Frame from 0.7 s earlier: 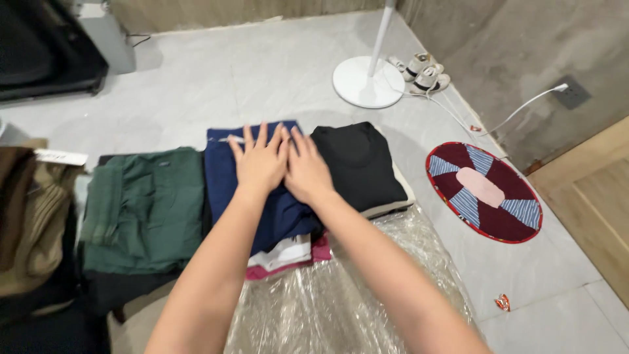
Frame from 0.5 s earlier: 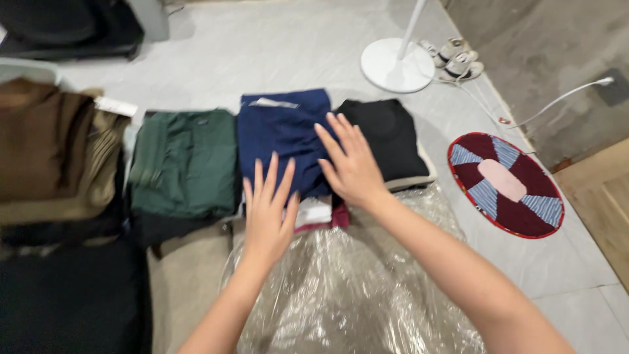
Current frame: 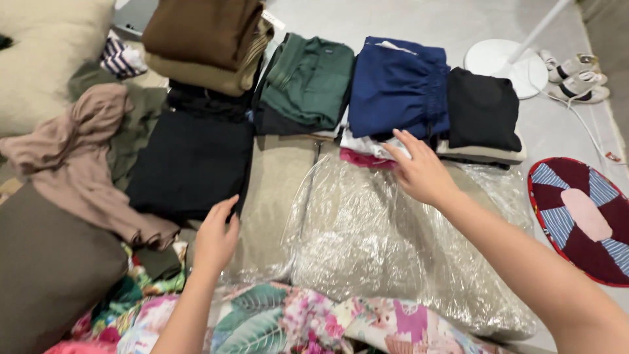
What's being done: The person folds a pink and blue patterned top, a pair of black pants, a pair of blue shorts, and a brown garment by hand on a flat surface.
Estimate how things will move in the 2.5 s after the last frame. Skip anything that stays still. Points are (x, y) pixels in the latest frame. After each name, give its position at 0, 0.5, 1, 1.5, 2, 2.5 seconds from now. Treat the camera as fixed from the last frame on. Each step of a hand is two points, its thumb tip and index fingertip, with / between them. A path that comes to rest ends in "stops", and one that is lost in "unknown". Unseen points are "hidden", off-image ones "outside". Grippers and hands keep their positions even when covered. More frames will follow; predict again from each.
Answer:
light brown garment: (79, 162) (83, 147) (271, 193) (302, 180) (296, 178) (293, 183)
left hand: (235, 215)/(234, 196) (139, 184)/(118, 181) (377, 195)/(361, 161) (436, 202)/(427, 191) (406, 206)/(402, 204) (342, 193)/(349, 191)
right hand: (397, 168)/(384, 145) (318, 196)/(303, 165) (374, 170)/(368, 149) (440, 195)/(441, 179) (408, 205)/(417, 186) (433, 207)/(442, 191)

